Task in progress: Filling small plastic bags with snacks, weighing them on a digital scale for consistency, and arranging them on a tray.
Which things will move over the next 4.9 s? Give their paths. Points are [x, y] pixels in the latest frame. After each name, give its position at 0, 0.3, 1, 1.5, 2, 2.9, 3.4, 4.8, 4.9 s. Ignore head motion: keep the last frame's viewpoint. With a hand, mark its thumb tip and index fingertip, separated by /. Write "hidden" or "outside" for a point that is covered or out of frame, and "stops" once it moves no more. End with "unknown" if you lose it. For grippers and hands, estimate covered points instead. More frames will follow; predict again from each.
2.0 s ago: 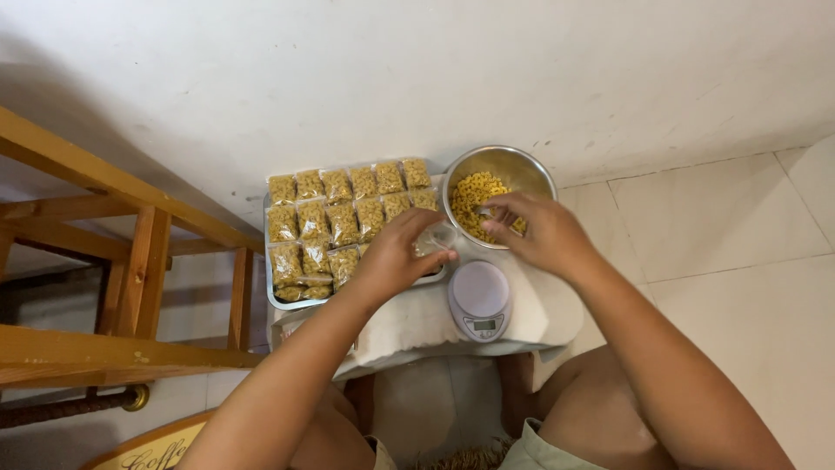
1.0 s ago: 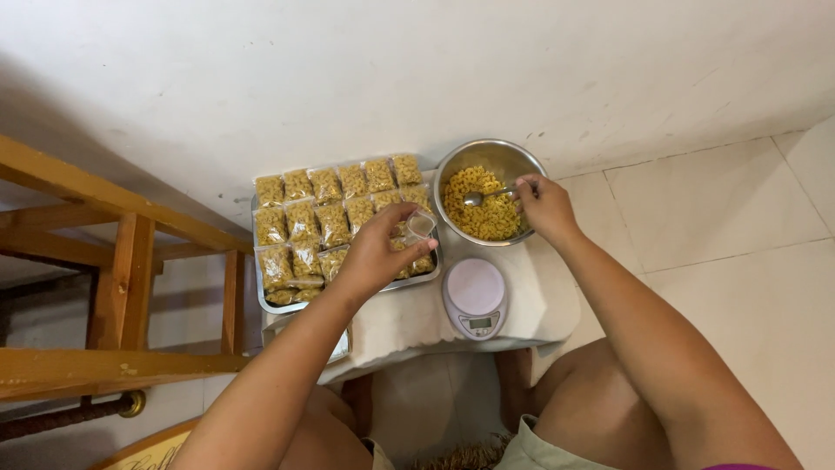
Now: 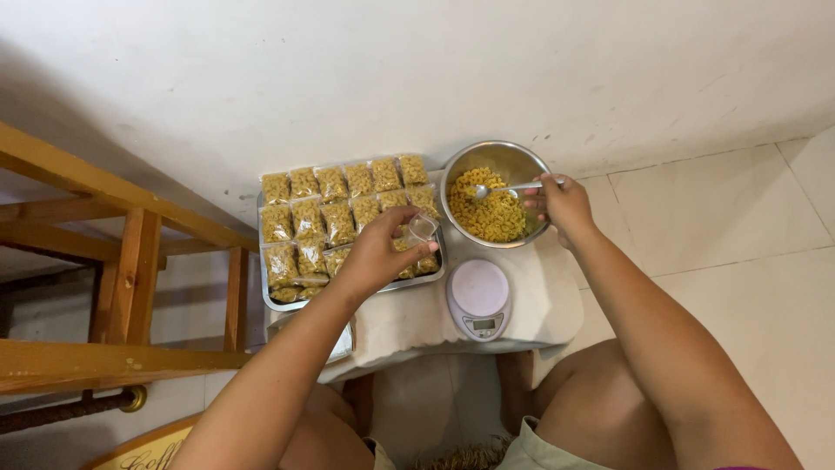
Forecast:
long-handled metal spoon: [506, 188] [501, 174] [507, 174] [499, 199] [501, 198] [474, 195] [502, 197] [493, 179] [487, 186]
right hand: [545, 176]/[537, 181] [554, 158]/[538, 164] [553, 165]/[539, 166] [521, 187]/[517, 189] [538, 186]/[529, 190] [518, 185]/[506, 187] [528, 183]/[523, 185] [548, 159]/[532, 166] [542, 164]/[524, 170]

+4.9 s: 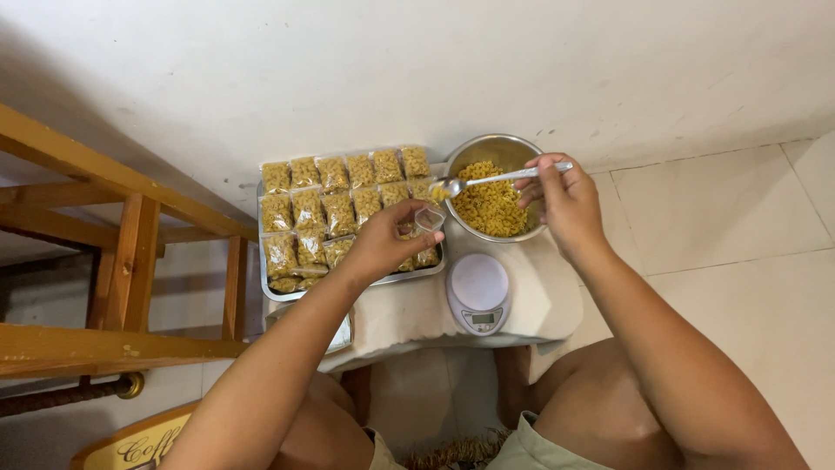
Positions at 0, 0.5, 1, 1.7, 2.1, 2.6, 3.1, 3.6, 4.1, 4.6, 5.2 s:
long-handled metal spoon: [492, 180] [502, 179] [500, 195] [507, 179] [491, 184] [506, 183] [502, 196] [504, 191] [499, 175] [497, 170] [500, 195]
right hand: [548, 159]/[529, 165] [541, 169]/[529, 172] [530, 185]/[521, 187] [553, 166]/[539, 170] [545, 162]/[526, 169] [543, 170]/[531, 174] [533, 184]/[521, 189] [543, 177]/[532, 183] [552, 158]/[536, 163] [548, 165]/[531, 166] [525, 186]/[519, 187]

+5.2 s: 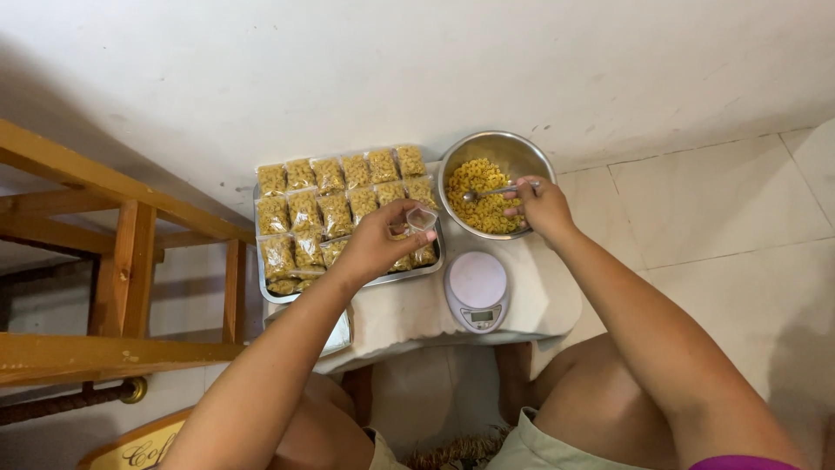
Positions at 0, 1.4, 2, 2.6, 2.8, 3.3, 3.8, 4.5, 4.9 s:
long-handled metal spoon: [496, 191] [472, 189] [503, 168] [506, 188] [510, 187] [513, 184] [503, 165] [496, 170] [502, 187]
right hand: [521, 181]/[516, 182] [520, 167]/[506, 173] [540, 160]/[529, 161] [534, 176]/[524, 180] [544, 176]/[535, 180] [549, 173]/[539, 179] [553, 151]/[538, 156] [535, 161]/[521, 163] [522, 175]/[517, 179]

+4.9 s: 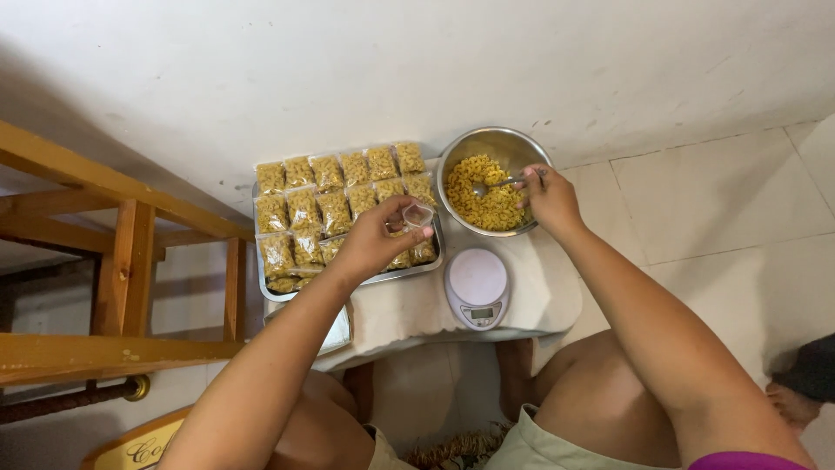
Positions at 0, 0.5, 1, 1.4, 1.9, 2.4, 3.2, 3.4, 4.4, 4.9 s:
long-handled metal spoon: [502, 183] [503, 184] [505, 172] [489, 165] [498, 155] [498, 185] [500, 183] [500, 175] [498, 166] [497, 185]
right hand: [523, 171]/[518, 175] [535, 173]/[525, 178] [550, 158]/[536, 165] [541, 148]/[524, 153] [546, 148]/[530, 151] [527, 175]/[516, 176] [538, 170]/[527, 175] [542, 161]/[530, 167] [540, 156]/[526, 159] [529, 173]/[518, 177]

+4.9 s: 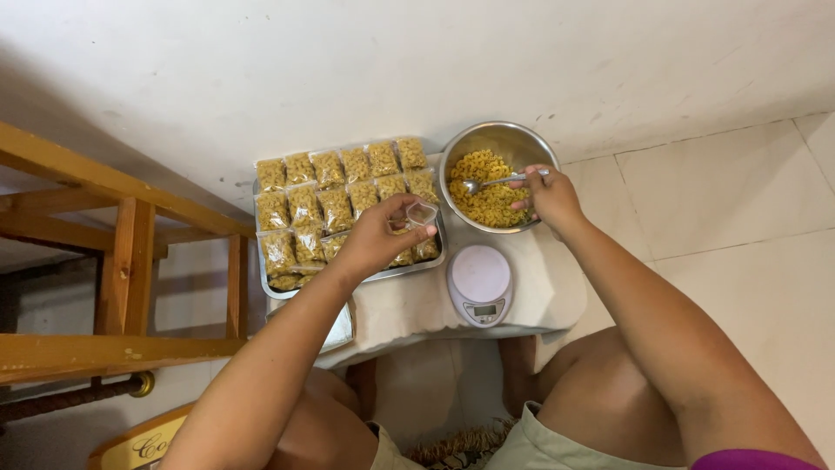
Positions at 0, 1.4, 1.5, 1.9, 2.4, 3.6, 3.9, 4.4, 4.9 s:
long-handled metal spoon: [500, 180] [481, 172] [490, 160] [495, 184] [499, 184] [482, 163] [503, 176] [500, 184] [510, 184]
right hand: [532, 168]/[521, 172] [527, 164]/[510, 167] [543, 150]/[526, 154] [529, 171]/[521, 173] [538, 169]/[527, 174] [534, 157]/[518, 157] [532, 166]/[525, 167] [535, 172]/[526, 175] [544, 168]/[534, 176]

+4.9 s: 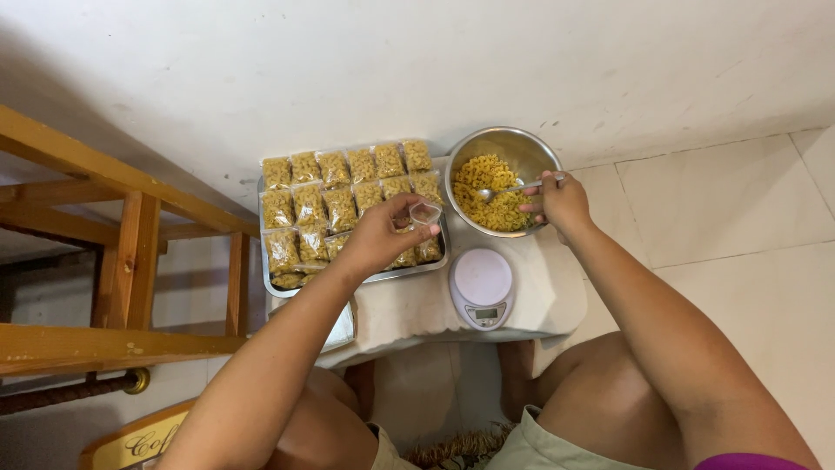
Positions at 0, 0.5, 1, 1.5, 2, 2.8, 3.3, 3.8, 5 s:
long-handled metal spoon: [514, 188] [518, 181] [496, 171] [503, 161] [501, 185] [511, 172] [490, 175] [505, 163] [509, 189]
right hand: [549, 173]/[538, 181] [555, 165]/[543, 172] [549, 150]/[530, 157] [548, 153]/[533, 155] [533, 175]/[524, 176] [555, 159]/[541, 165] [544, 155]/[525, 161] [547, 156]/[532, 157] [540, 177]/[531, 182]

